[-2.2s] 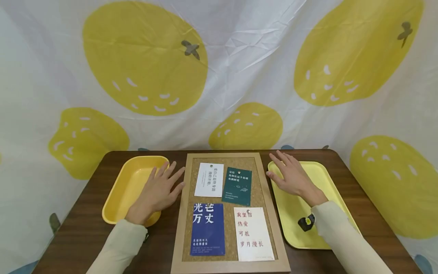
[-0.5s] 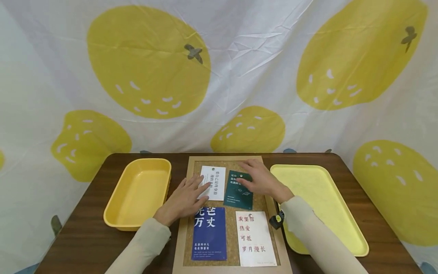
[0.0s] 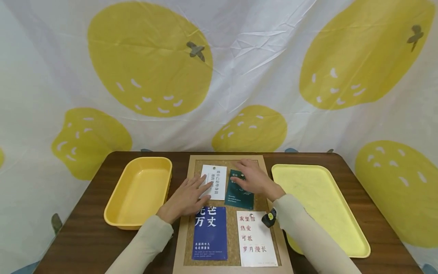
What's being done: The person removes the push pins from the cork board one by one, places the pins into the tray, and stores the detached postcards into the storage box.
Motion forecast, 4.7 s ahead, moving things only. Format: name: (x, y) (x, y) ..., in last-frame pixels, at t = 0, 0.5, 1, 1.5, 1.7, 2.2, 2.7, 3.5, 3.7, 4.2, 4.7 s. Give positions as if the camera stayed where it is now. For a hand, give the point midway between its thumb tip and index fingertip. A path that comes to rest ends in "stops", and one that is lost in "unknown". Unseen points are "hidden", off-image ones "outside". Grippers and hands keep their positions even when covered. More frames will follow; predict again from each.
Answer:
right hand: (234, 169) (229, 168) (223, 166) (219, 166) stops

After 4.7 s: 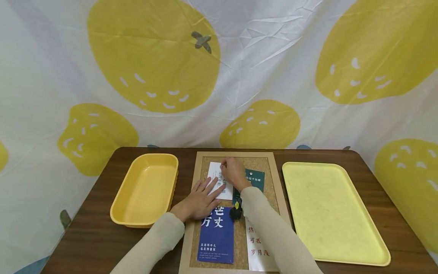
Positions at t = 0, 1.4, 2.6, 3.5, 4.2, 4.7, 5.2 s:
small metal push pin: (222, 166) (222, 167) (222, 165) (226, 161) (239, 160) (250, 161) (262, 163)
right hand: (224, 164) (224, 165) (224, 163) (227, 159) (240, 158) (250, 161) (262, 162)

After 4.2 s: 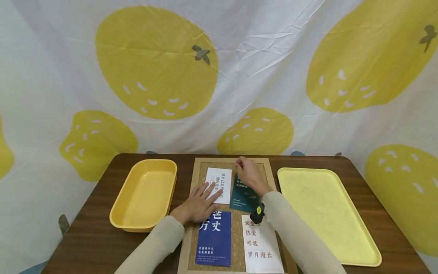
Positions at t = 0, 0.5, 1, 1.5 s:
small metal push pin: (236, 164) (246, 165) (258, 167) (272, 171)
right hand: (237, 163) (247, 166) (258, 166) (271, 170)

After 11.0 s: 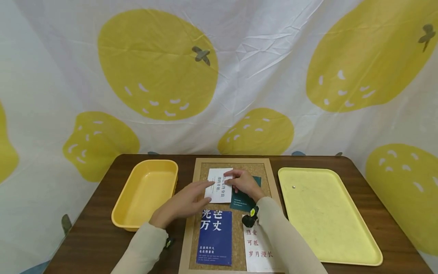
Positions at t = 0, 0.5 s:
left hand: (216, 188) (198, 185)

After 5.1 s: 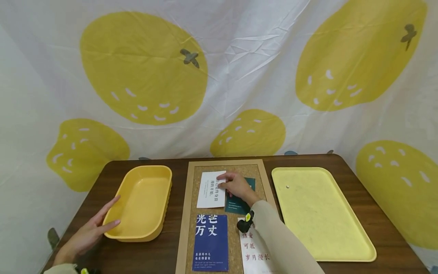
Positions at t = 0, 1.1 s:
white postcard with dark vertical text: (211, 190) (204, 182)
right hand: (220, 180) (212, 172)

